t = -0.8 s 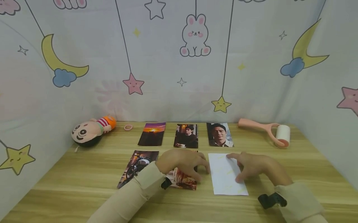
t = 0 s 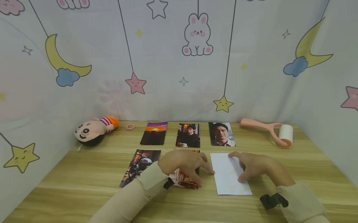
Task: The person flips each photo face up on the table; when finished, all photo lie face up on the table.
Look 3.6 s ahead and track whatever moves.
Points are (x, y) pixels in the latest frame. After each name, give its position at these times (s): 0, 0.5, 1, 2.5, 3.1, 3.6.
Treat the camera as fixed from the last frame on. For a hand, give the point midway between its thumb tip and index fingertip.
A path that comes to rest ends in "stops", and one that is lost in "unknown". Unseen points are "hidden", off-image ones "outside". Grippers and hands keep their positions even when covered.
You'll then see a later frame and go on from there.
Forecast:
left hand: (205, 177) (204, 178) (207, 176) (218, 171) (213, 178) (214, 180)
right hand: (229, 167) (230, 167) (230, 167) (225, 148) (229, 161) (234, 167)

